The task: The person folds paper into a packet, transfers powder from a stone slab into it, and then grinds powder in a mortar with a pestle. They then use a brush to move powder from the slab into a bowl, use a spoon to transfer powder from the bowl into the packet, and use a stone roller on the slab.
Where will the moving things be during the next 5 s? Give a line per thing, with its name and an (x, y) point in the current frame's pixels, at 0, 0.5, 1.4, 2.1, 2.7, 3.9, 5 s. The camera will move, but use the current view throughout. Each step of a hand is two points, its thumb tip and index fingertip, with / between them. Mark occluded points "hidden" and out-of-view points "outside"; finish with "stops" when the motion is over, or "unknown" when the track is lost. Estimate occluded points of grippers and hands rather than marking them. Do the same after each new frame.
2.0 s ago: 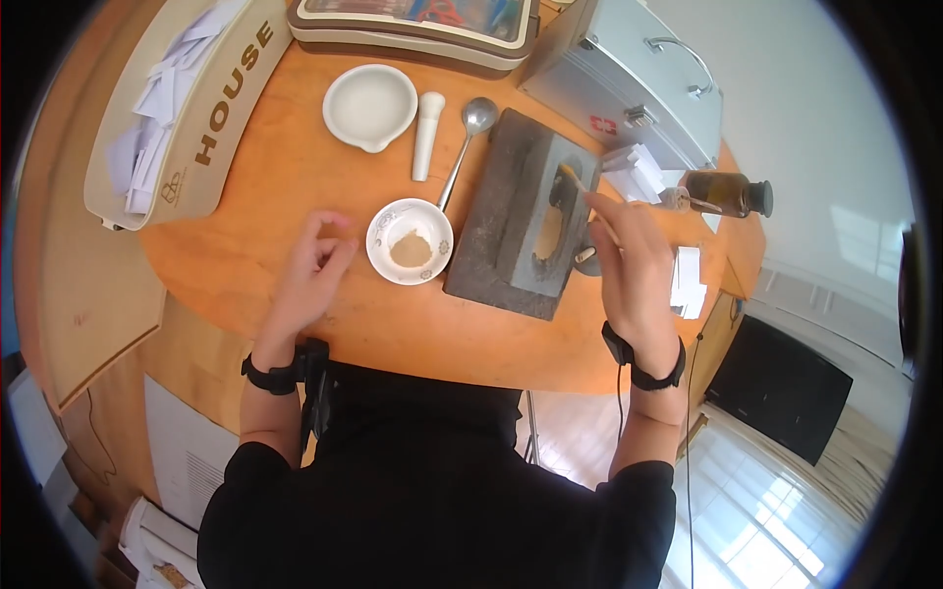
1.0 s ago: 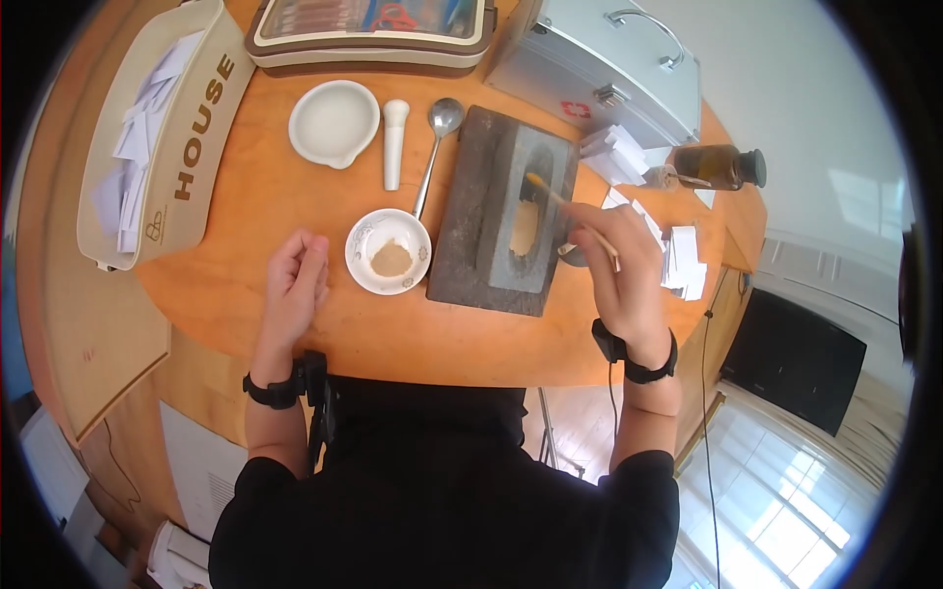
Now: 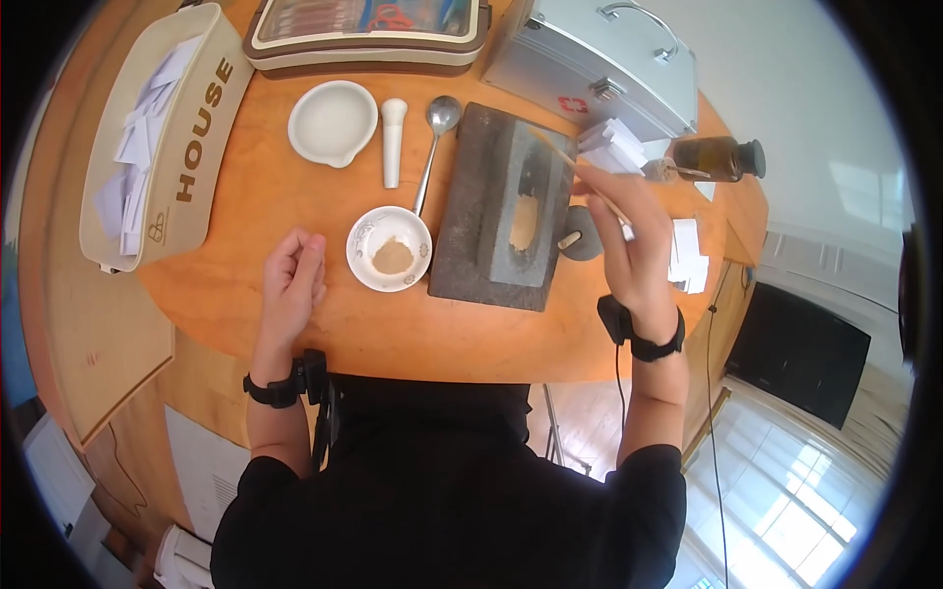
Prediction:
small wooden-handled brush: (575, 166) (555, 199) (556, 241) (581, 204) (581, 210) (576, 205) (564, 186)
left hand: (319, 237)/(312, 262) (332, 248)/(318, 272) (342, 255)/(313, 285) (337, 256)/(319, 293) (327, 251)/(316, 294) stops
right hand: (591, 200)/(582, 177) (578, 226)/(569, 199) (582, 257)/(574, 236) (601, 224)/(594, 209) (593, 189)/(575, 205) (584, 189)/(576, 209) (573, 171)/(567, 186)

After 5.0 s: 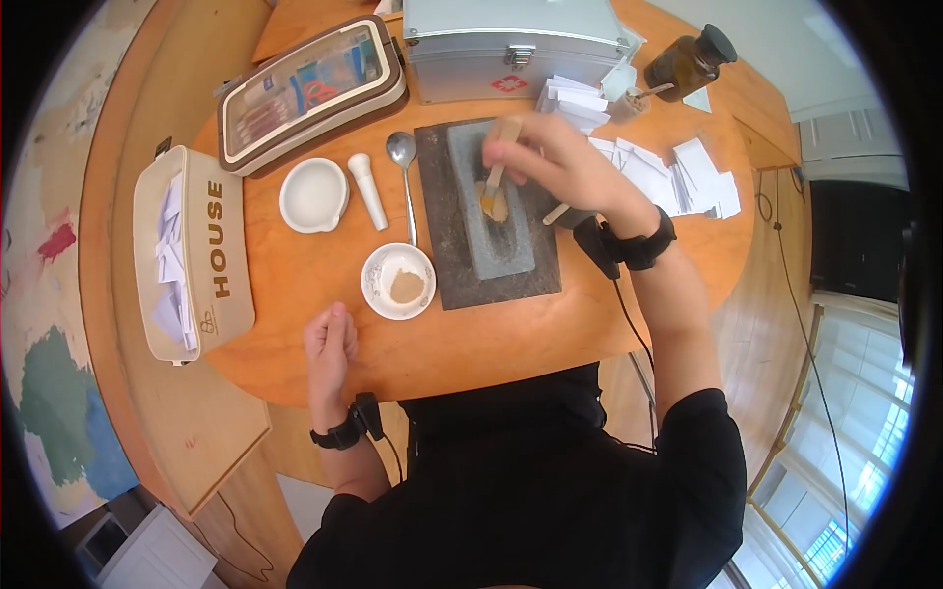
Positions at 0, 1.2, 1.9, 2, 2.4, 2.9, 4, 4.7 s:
small wooden-handled brush: (497, 169) (526, 215) (532, 227) (539, 223) (521, 239) (522, 124) (483, 142) (283, 321)
grey stone grinding trough: (489, 202) (489, 202) (489, 202) (489, 202) (489, 202) (489, 202) (446, 190) (332, 360)
right hand: (494, 152)/(503, 167) (531, 188)/(532, 206) (543, 213)/(543, 220) (547, 222)/(544, 226) (536, 230)/(529, 228) (507, 183)/(526, 146) (452, 214)/(470, 158) (362, 372)/(286, 346)

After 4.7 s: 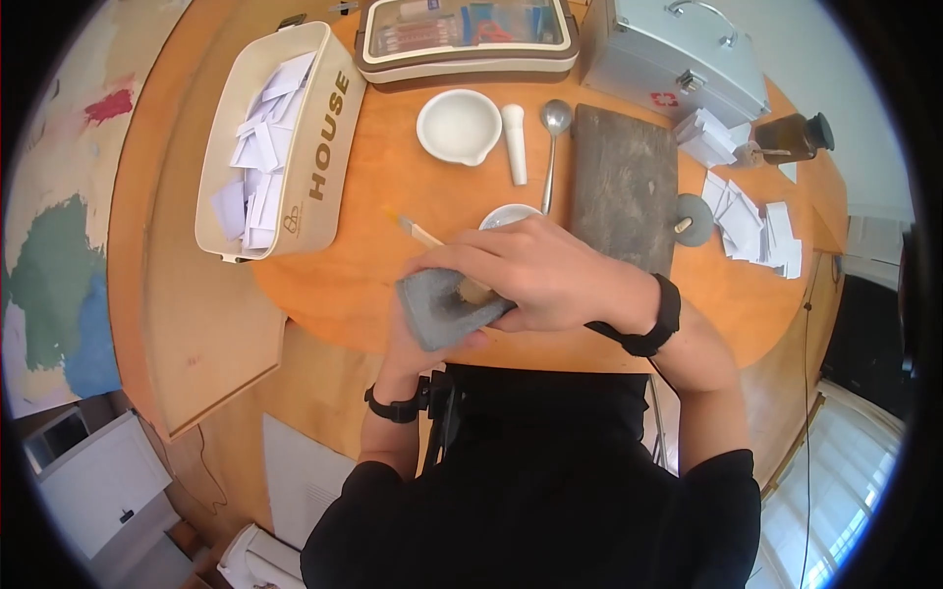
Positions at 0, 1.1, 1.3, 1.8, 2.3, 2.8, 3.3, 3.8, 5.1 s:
small wooden-handled brush: (424, 237) (563, 252) (584, 237) (585, 236) (581, 240) (577, 241) (564, 249) (577, 237) (591, 224)
grey stone grinding trough: (457, 299) (477, 263) stops
left hand: (485, 342)/(448, 259) (502, 321)/(451, 228) (504, 321)/(450, 229) (510, 320)/(450, 229) (508, 319)/(450, 228) (505, 312)/(443, 229) (507, 313)/(436, 233) (504, 325)/(440, 234) (504, 325)/(443, 228)
right hand: (495, 319)/(425, 265) (591, 251)/(573, 246) (602, 239)/(584, 238) (605, 236)/(590, 237) (605, 231)/(586, 233) (593, 243)/(571, 241) (597, 241)/(572, 245) (601, 224)/(578, 235) (604, 215)/(589, 224)

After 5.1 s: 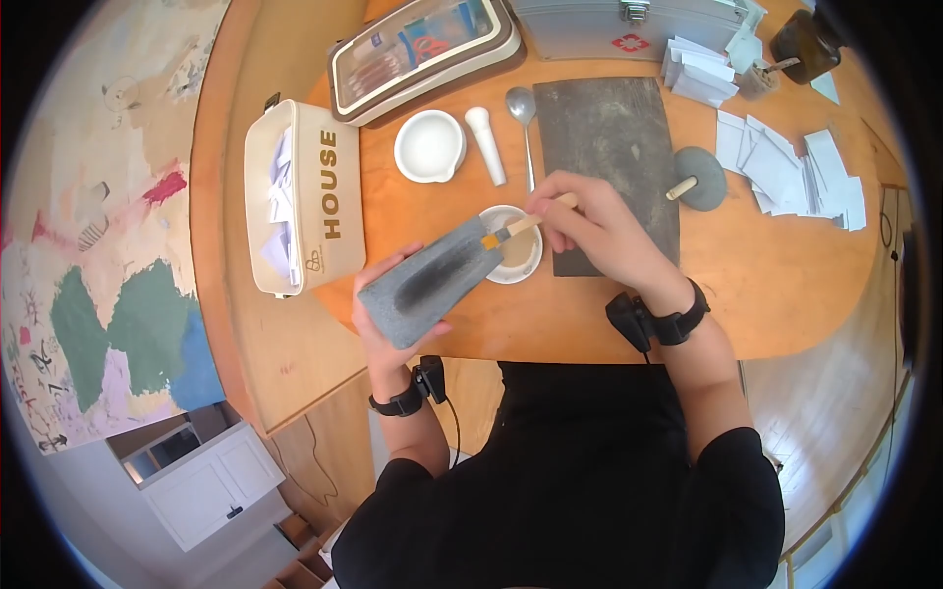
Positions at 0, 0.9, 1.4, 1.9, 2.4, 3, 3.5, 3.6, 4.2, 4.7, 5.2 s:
small wooden-handled brush: (528, 222) (531, 223) (522, 189) hidden hidden hidden (683, 144) (680, 154) (670, 161) (684, 254) (676, 234)
grey stone grinding trough: (430, 280) (423, 278) (442, 290) (571, 215) (598, 143) (589, 143) (608, 153) (618, 153) (621, 135) stops
left hand: (454, 332)/(396, 256) (439, 329)/(384, 260) (389, 329)/(400, 261) (537, 201)/(555, 167) (588, 231)/(566, 154) (582, 213)/(564, 154) (605, 206)/(579, 143) (606, 194)/(587, 136) (643, 266)/(591, 159) (593, 295)/(584, 206) (603, 270)/(595, 190)
right hand: (538, 209)/(529, 221) (551, 218)/(540, 221) (562, 283)/(543, 231) (578, 262)/(605, 191) (593, 175)/(653, 143) (591, 198)/(639, 134) (610, 242)/(653, 169) (618, 248)/(656, 174) (655, 255)/(667, 180) (680, 316)/(688, 272) (662, 319)/(671, 262)

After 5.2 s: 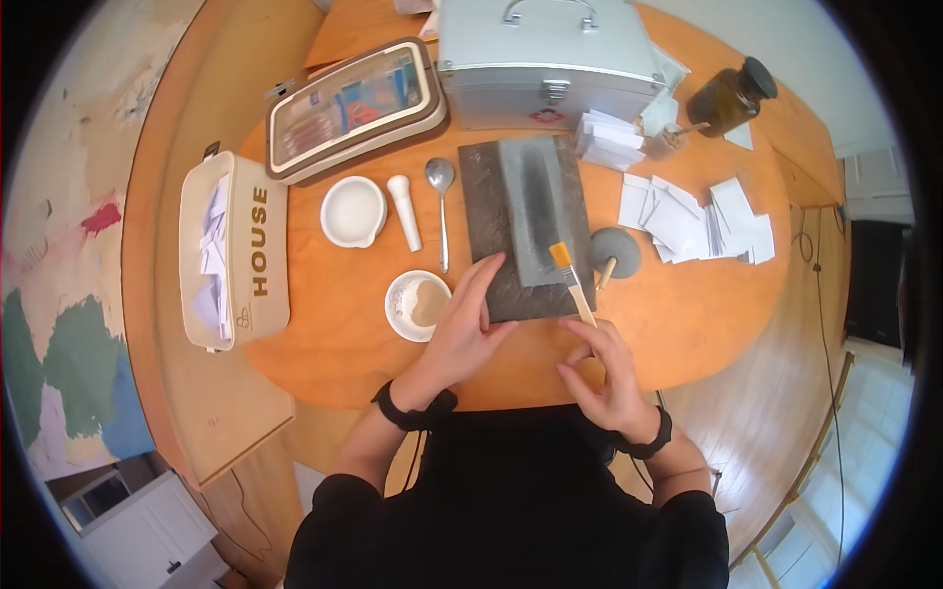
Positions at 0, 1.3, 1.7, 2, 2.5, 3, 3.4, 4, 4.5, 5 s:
small wooden-handled brush: (578, 292) (424, 211) stops
small patterned white bowl: (418, 305) (418, 305) (412, 306) (393, 304) stops
white paper packet: hidden hidden hidden hidden hidden (188, 265) (380, 300) (514, 331) (529, 326) (513, 358)
left hand: (510, 327)/(502, 258) (333, 286)/(332, 274) (382, 311)/(385, 296) (337, 321)/(336, 306) (224, 254)/(215, 255) (188, 274)/(187, 266) (338, 302)/(346, 279) (499, 292)/(513, 315) (523, 313)/(527, 323) (533, 383)/(536, 357)
right hand: (565, 367)/(569, 320) (449, 345)/(439, 300) (531, 358)/(518, 327) (528, 364)/(514, 338) (527, 352)/(573, 362) (548, 346)/(590, 359) (514, 332)/(521, 328) (538, 332)/(532, 303) (537, 343)/(542, 332) (534, 367)/(537, 360)

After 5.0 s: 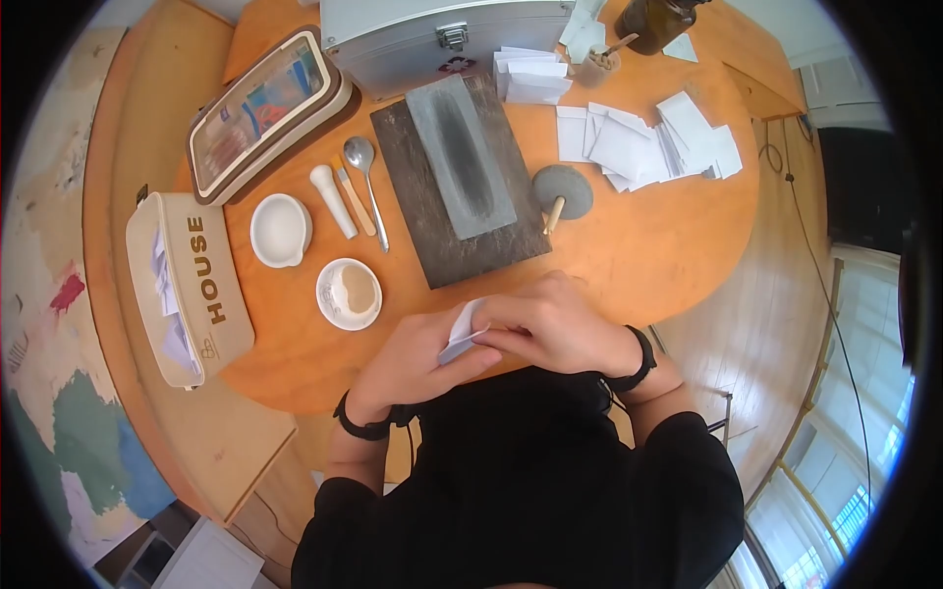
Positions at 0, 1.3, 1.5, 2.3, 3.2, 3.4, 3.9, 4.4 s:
white paper packet: (463, 330) (465, 285) (432, 268) (403, 249) (380, 225) (400, 208) (421, 205) (414, 169)
thin metal spatula: (619, 46) (619, 46) (619, 46) (619, 46) (635, 51) (469, 224) (450, 223) (495, 163)
left hand: (491, 352)/(490, 323) (410, 290)/(452, 274) (366, 260)/(429, 264) (330, 227)/(400, 236) (319, 207)/(375, 216) (333, 187)/(396, 204) (346, 182)/(408, 194) (349, 165)/(402, 171)
right hand: (487, 335)/(488, 328) (486, 304)/(480, 291) (493, 307)/(472, 279) (524, 223)/(534, 228) (680, 67)/(660, 58) (551, 241)/(537, 221) (479, 230)/(462, 220) (549, 152)/(518, 153)

